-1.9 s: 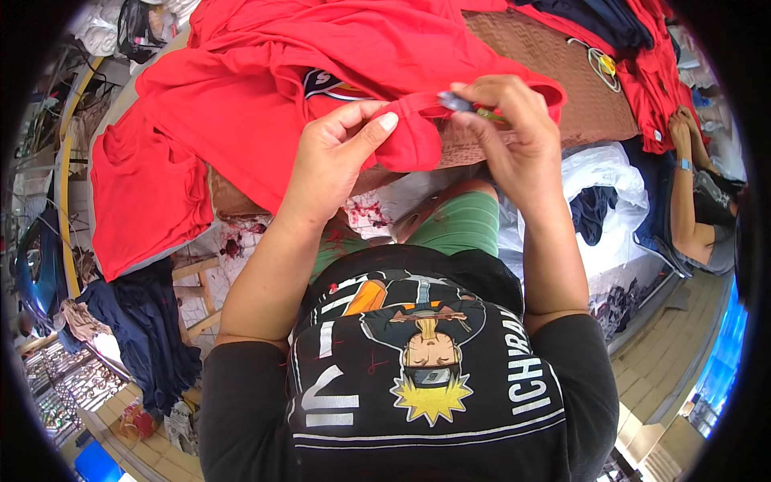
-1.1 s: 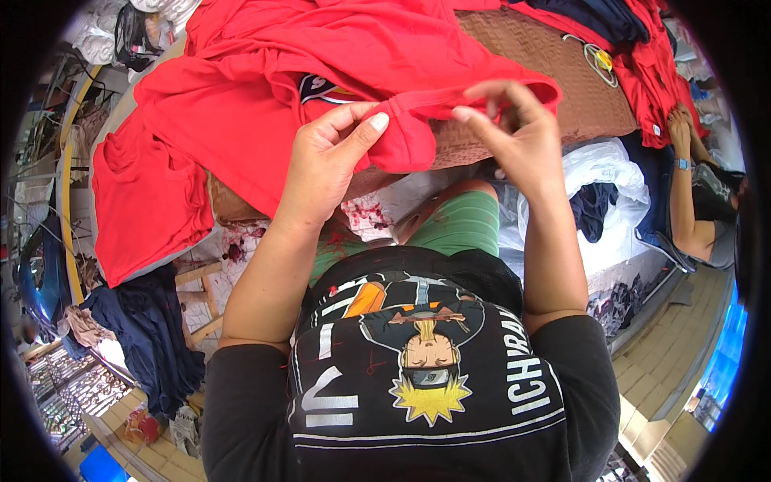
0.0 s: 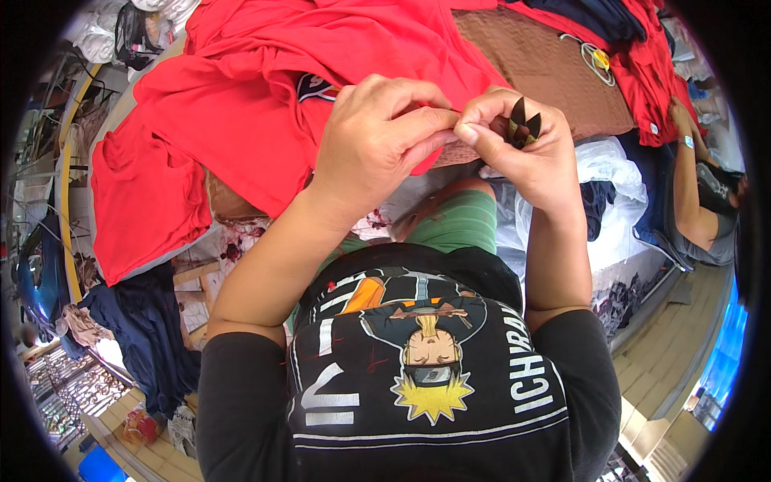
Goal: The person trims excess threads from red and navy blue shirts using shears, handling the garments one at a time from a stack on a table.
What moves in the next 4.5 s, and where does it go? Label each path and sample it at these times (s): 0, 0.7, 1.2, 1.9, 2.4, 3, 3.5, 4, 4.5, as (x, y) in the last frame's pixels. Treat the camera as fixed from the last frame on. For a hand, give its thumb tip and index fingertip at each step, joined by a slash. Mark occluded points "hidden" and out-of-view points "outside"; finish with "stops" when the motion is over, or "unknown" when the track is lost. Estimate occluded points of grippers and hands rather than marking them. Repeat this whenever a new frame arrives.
thread snips: (520, 125) (447, 137) (490, 147) (574, 44) (495, 66) (416, 100) (441, 160) (435, 131) (437, 127)
red sleeveless shirt: (331, 84) (330, 90) (321, 130) (375, 46) (360, 85) (356, 93) (353, 110) stops
left hand: (430, 141)/(445, 116) (407, 114)/(411, 111) (261, 167)/(280, 118) (335, 87)/(329, 72) (475, 242)/(506, 218) (354, 122)/(349, 106) (334, 179)/(331, 181) (364, 131)/(358, 103) (343, 126)/(343, 127)
right hand: (460, 130)/(463, 129) (454, 153)/(450, 125) (466, 157)/(468, 110) (544, 48)/(549, 37) (607, 46)/(583, 11) (398, 107)/(395, 96) (407, 177)/(411, 170) (408, 135)/(408, 133) (411, 130)/(411, 136)

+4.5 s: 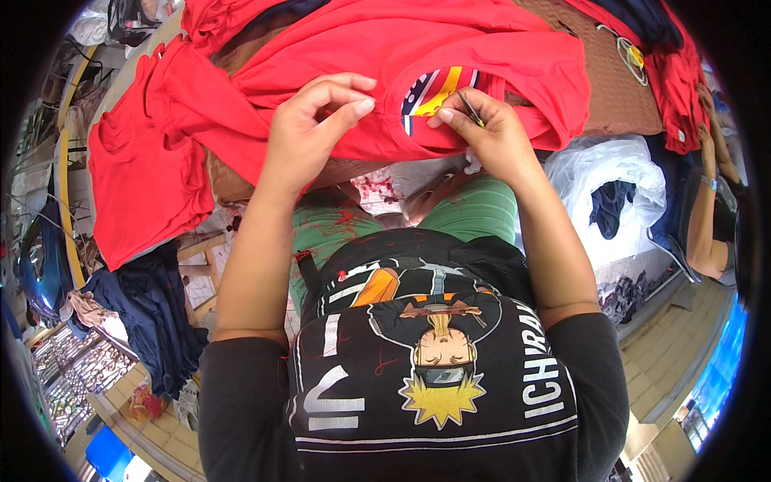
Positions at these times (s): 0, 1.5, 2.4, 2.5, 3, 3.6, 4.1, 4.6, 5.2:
thread snips: (471, 111) (440, 121) (432, 111) (432, 111) (427, 124) (466, 116) (433, 138) (433, 134) (433, 114)
red sleeveless shirt: (385, 84) (362, 91) (372, 80) (373, 81) (378, 80) (377, 91) (381, 85) (379, 83) (383, 75)
left hand: (367, 104)/(366, 104) (330, 169)/(324, 135) (402, 120)/(400, 111) (393, 115)/(392, 111) (388, 112)/(387, 111) (237, 161)/(287, 175) (373, 134)/(374, 109) (383, 129)/(380, 115) (383, 110)/(382, 108)
right hand: (442, 112)/(441, 118) (407, 130)/(407, 109) (408, 117)/(418, 109) (416, 120)/(429, 107) (415, 135)/(420, 117) (427, 132)/(436, 109) (414, 146)/(412, 128) (427, 145)/(417, 124) (422, 129)/(428, 105)

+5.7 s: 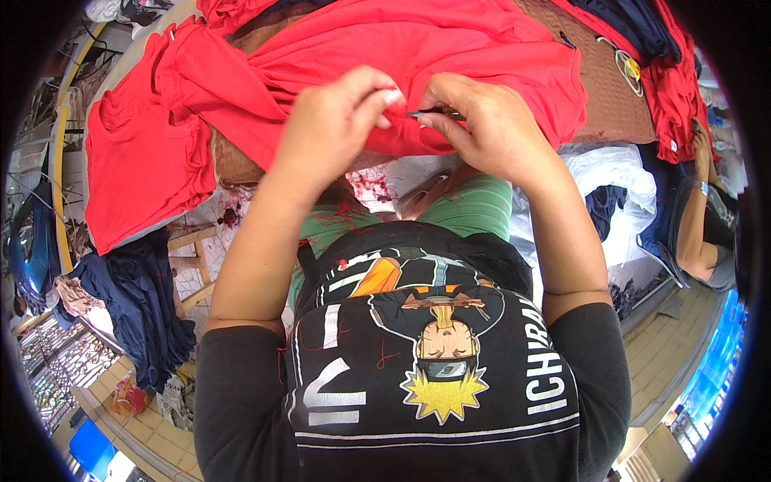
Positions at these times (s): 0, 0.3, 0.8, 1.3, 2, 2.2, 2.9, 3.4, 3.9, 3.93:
thread snips: (436, 112) (469, 89) (433, 124) (426, 109) (420, 109) (408, 137) (422, 113) (558, 51) (449, 83) (461, 75)
red sleeveless shirt: (398, 66) (385, 79) (388, 76) (388, 73) (389, 70) (390, 72) (396, 72) (386, 70) (422, 50) (423, 40)
left hand: (389, 100)/(383, 99) (235, 155)/(255, 156) (364, 106)/(365, 106) (359, 86)/(365, 88) (351, 74)/(358, 77) (343, 66)/(355, 73) (358, 122)/(365, 152) (408, 150)/(386, 110) (378, 100)/(384, 71) (377, 99)/(386, 69)
right hand: (431, 120)/(436, 101) (446, 106)/(454, 79) (425, 134)/(422, 113) (411, 126)/(417, 100) (403, 127)/(407, 106) (408, 132)/(405, 114) (414, 119)/(422, 106) (565, 59)/(571, 37) (447, 89)/(432, 63) (445, 81)/(434, 58)

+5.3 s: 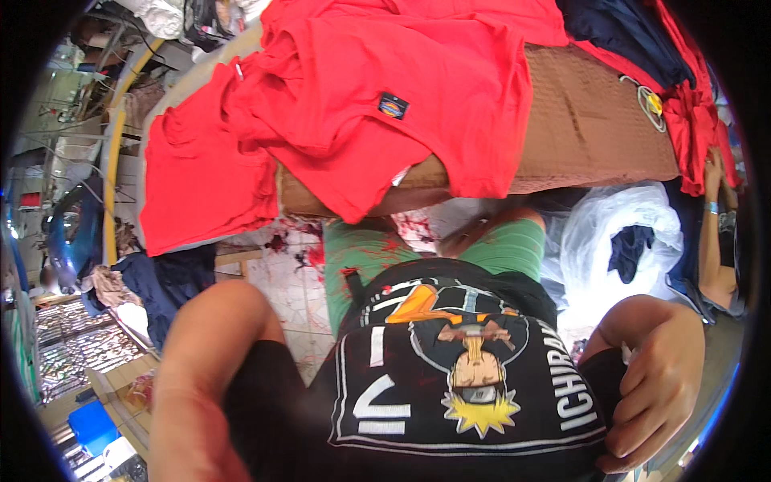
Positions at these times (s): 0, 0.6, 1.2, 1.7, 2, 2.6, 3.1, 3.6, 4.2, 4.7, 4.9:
thread snips: hidden (647, 371) (647, 279) hidden hidden hidden hidden (363, 98) (372, 94) stops
red sleeveless shirt: (379, 108) (379, 108) (400, 150) (387, 71) (360, 66) (283, 26) (215, 157) stops
navy blue shirt: (166, 283) (166, 283) (166, 283) (166, 283) (166, 283) (166, 283) (166, 283) (146, 333) (158, 315) (145, 322) (140, 326)
left hand: outside outside (194, 163)/(204, 134) (247, 65)/(290, 69) (190, 48)/(201, 27) unknown
right hand: (615, 418)/(599, 456) (607, 398)/(589, 387) (609, 299)/(618, 269) (553, 53)/(554, 80) (526, 40)/(527, 46) unknown

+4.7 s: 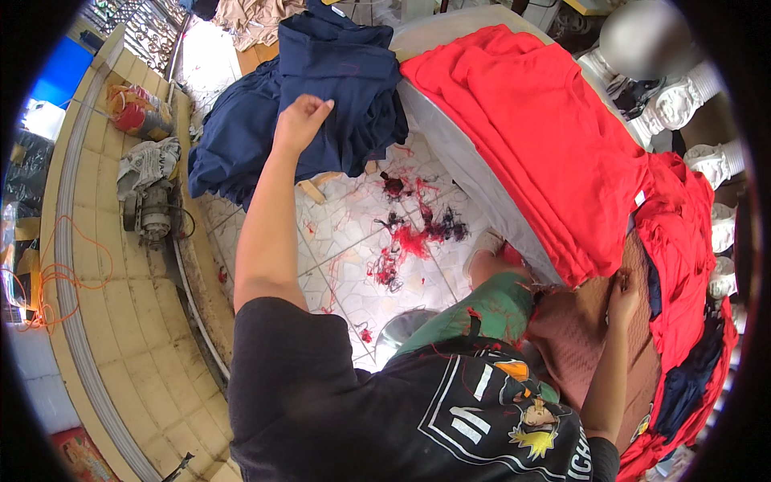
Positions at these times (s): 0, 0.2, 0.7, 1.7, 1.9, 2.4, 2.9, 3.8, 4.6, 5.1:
thread snips: (623, 282) (623, 283) (622, 283) (624, 282) (624, 282) (624, 277) (618, 278) hidden (655, 342) (651, 340)
red sleeveless shirt: (536, 139) (536, 139) (536, 139) (536, 139) (536, 139) (536, 139) (536, 139) (536, 139) (567, 141) (538, 113)
stack of red shirts: (528, 153) (528, 153) (528, 153) (528, 153) (528, 153) (528, 153) (528, 153) (528, 153) (569, 156) (533, 123)
navy blue shirt: (307, 102) (314, 106) (316, 101) (307, 108) (306, 109) (301, 114) (302, 104) (399, 146) stops
left hand: (332, 104)/(322, 109) (340, 57)/(304, 48) (272, 64)/(276, 54) (336, 52)/(302, 52) (338, 55)/(300, 58) (370, 156)/(330, 129) (145, 133)/(139, 139) outside (596, 237)/(612, 215) (561, 194)/(565, 166)

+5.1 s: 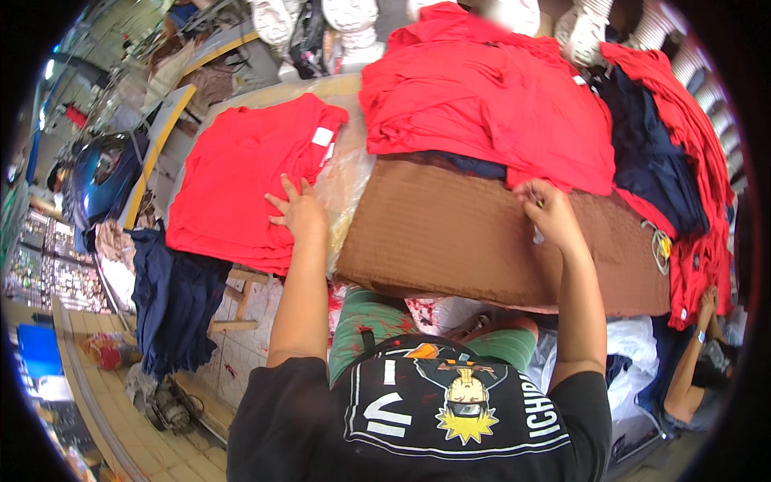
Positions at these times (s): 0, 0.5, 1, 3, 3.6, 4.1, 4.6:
thread snips: (535, 199) (556, 130) (532, 220) (470, 290) hidden hidden hidden
red sleeveless shirt: (247, 178) (264, 175) stops
red sleeveless shirt: (494, 108) (503, 105) (512, 119) (536, 151) (533, 219) (511, 91) (604, 253)
left hand: (315, 201)/(302, 179) (369, 191)/(367, 170) (459, 165)/(419, 152) (530, 193)/(535, 182) (423, 272)/(456, 223) unknown
right hand: (521, 198)/(521, 192) (529, 121)/(535, 123) (512, 218)/(524, 214) (461, 290)/(463, 280) (605, 199)/(605, 202) (680, 183)/(666, 168) (668, 261)/(661, 248)

